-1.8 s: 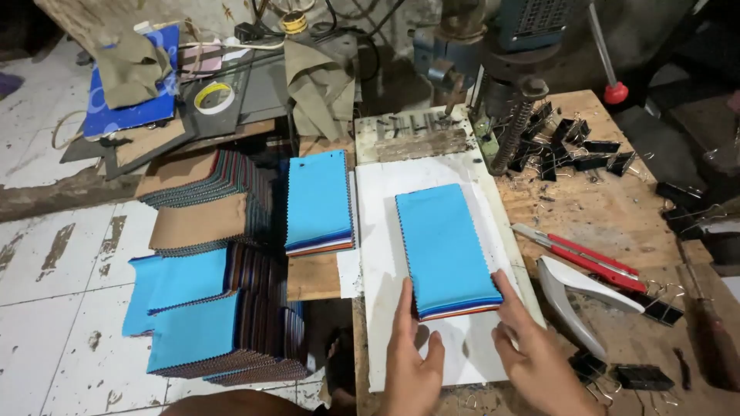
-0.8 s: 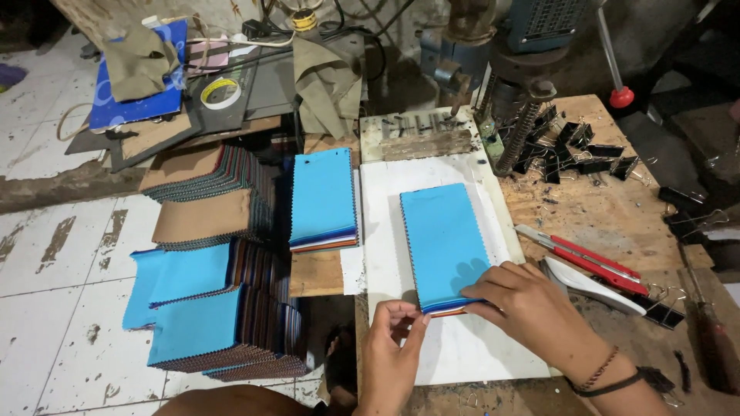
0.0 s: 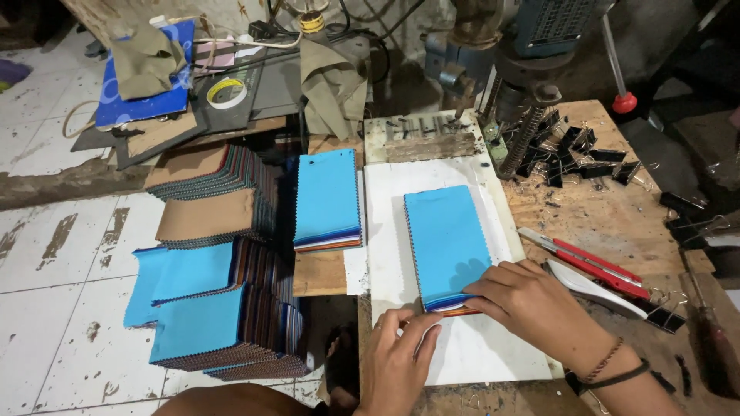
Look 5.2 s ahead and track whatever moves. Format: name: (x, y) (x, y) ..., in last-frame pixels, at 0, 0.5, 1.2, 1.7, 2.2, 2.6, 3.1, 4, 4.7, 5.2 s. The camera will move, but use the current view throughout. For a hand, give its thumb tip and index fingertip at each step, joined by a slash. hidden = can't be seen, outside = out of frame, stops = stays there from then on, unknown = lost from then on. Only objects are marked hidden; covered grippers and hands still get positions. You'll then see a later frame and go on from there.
left hand: (436, 329)/(436, 316) (431, 331)/(450, 311) (438, 324)/(448, 308) (429, 320)/(448, 307) (431, 325)/(405, 288) (423, 308)/(424, 309) (417, 294)/(430, 312) (441, 291)/(433, 323) (416, 287)/(436, 322) (414, 294)/(426, 319)
right hand: (473, 307)/(468, 294) (467, 306)/(466, 291) (468, 260)/(467, 261) (449, 252)/(447, 239) (459, 310)/(452, 284) (462, 303)/(454, 285) (462, 304)/(455, 282) (460, 315)/(454, 290) (458, 319)/(453, 289) (460, 307)/(458, 285)

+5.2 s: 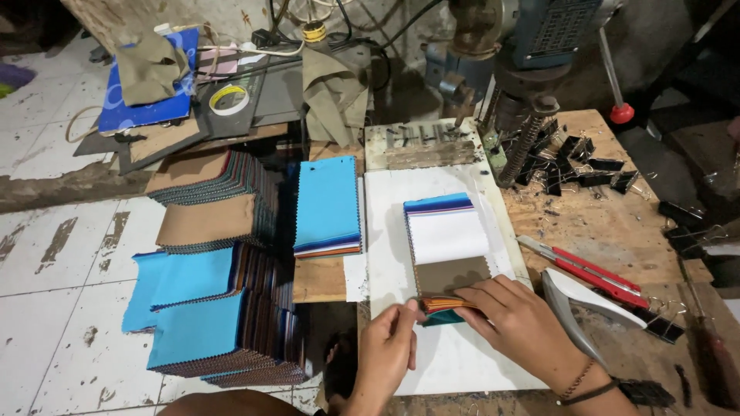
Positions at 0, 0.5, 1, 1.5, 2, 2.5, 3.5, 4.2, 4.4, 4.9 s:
black binder clip: (593, 389) (593, 389) (593, 389) (593, 389) (593, 389) (593, 389) (507, 338) (444, 351) (440, 342) (440, 335)
left hand: (414, 303)/(426, 327) (435, 324)/(416, 310) (418, 315)/(431, 320) (441, 309)/(428, 339) (439, 309)/(427, 336) (442, 309)/(431, 339) (439, 308)/(426, 338) (439, 306)/(426, 335) (438, 307)/(425, 335) (440, 309)/(433, 332)
right hand: (460, 316)/(458, 293) (458, 313)/(458, 290) (460, 316)/(457, 294) (455, 330)/(452, 300) (564, 325)/(560, 304) outside/(609, 380) (538, 332)/(536, 352) (472, 377)/(456, 376) (461, 372)/(449, 367) (462, 357)/(450, 356)

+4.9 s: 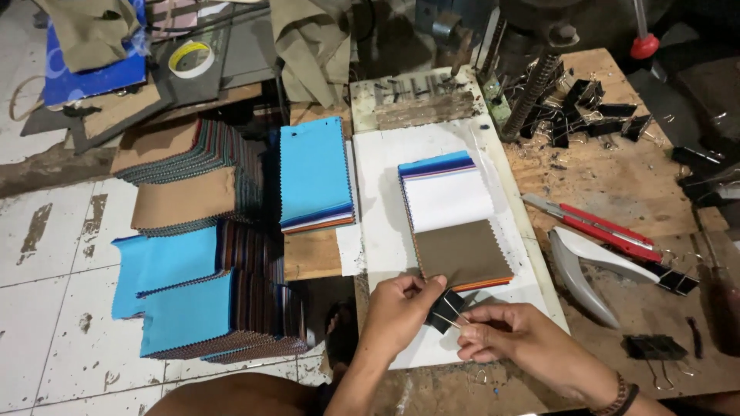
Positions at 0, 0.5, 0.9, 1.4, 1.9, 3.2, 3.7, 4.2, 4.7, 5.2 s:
blue-topped fabric swatch stack: (452, 220) (451, 220) (452, 220) (453, 218) (451, 219) (452, 220) (447, 224) (449, 232) (452, 239) (454, 244)
black binder clip: (445, 311) (443, 312) (451, 305) (466, 290) (466, 279) (466, 279) (472, 300) (480, 307) (484, 310) (489, 311)
gray and white stapler: (586, 266) (586, 266) (586, 266) (586, 266) (586, 266) (586, 266) (586, 266) (585, 260) (452, 198) (433, 205)
left hand: (442, 278)/(435, 303) (440, 277)/(427, 309) (441, 279)/(435, 307) (440, 278)/(427, 310) (442, 278)/(435, 307) (432, 254)/(406, 209) (439, 278)/(427, 246) (401, 229)/(387, 199) (387, 192)/(387, 176) (389, 192)/(388, 183)
right hand: (467, 326)/(453, 325) (468, 328)/(455, 330) (468, 321)/(459, 328) (486, 308)/(476, 315) (483, 299)/(466, 305) (515, 242)/(504, 189) (496, 253)/(492, 225) (564, 283)/(567, 232) (440, 186)/(433, 175) (413, 182)/(428, 184)

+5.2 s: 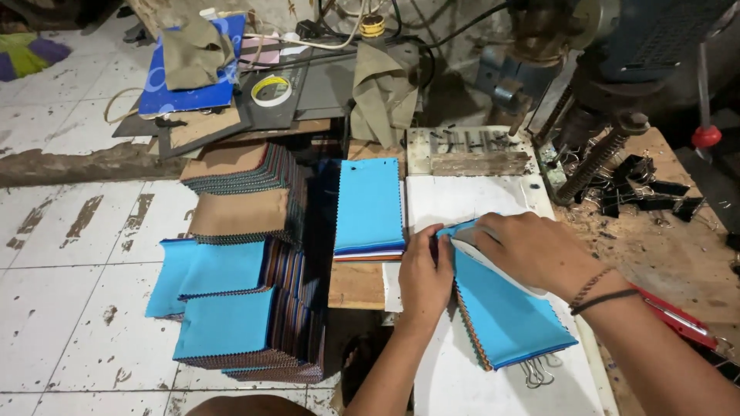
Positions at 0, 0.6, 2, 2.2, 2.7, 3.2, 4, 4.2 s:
blue-topped fabric swatch stack: (502, 296) (504, 298) (506, 305) (506, 305) (512, 307) stops
black binder clip: (535, 370) (538, 371) (558, 379) (561, 379) stops
gray and white stapler: (494, 257) (479, 249) (471, 262) (474, 264) (477, 257) (477, 263) (478, 260) (476, 255)
left hand: (443, 236)/(441, 227) (443, 240)/(442, 232) (442, 244)/(447, 247) (440, 246)/(446, 242) (442, 247)/(446, 245) (444, 245)/(446, 250) (445, 247)/(443, 244) (450, 256)/(446, 239)
right hand: (473, 232)/(483, 235) (460, 239)/(475, 236) (471, 254)/(484, 254) (478, 270)/(484, 252) (476, 259)/(481, 251) (470, 245)/(489, 256) (487, 269)/(491, 259) (484, 258)/(484, 250)

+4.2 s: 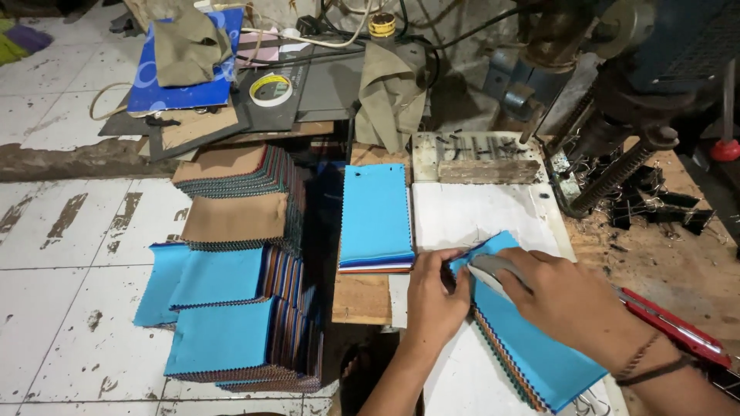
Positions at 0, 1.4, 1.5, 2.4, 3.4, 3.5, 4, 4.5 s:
blue-topped fabric swatch stack: (531, 326) (525, 323) (524, 325) (532, 323) (526, 318) (526, 319) (535, 317) (523, 311)
right hand: (500, 274)/(498, 264) (491, 282)/(497, 265) (492, 288)/(498, 259) (497, 287)/(496, 258) (497, 292)/(498, 259) (496, 291)/(498, 261) (480, 266)/(506, 280) (491, 293)/(496, 262)

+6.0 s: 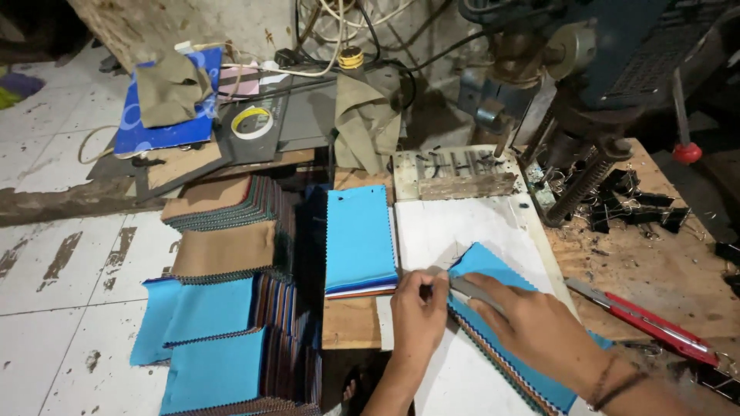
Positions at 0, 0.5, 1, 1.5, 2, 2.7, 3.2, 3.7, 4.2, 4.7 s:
blue-topped fabric swatch stack: (520, 327) (512, 312) (514, 317) (514, 322) (516, 318) (516, 320) (525, 327) (524, 318) (532, 307) (529, 305)
black binder clip: hidden hidden hidden hidden hidden hidden (592, 396) (584, 390) (561, 398) (549, 396)
gray and white stapler: (482, 297) (486, 299) (479, 295) (476, 291) (480, 289) (490, 289) (532, 279) (637, 326) (689, 364) (689, 364)
left hand: (443, 275)/(438, 292) (438, 274)/(436, 288) (435, 278)/(438, 291) (436, 278)/(437, 290) (438, 276)/(440, 291) (438, 278)/(439, 291) (438, 278)/(435, 289) (474, 311)/(452, 287) (507, 351)/(477, 304) (548, 352)/(494, 298)
right hand: (476, 311)/(461, 273) (480, 311)/(469, 280) (473, 307)/(467, 274) (468, 301)/(456, 275) (473, 295)/(451, 269) (490, 296)/(470, 267) (537, 266)/(517, 243) (637, 336)/(627, 293) outside/(592, 329) (586, 406)/(568, 331)

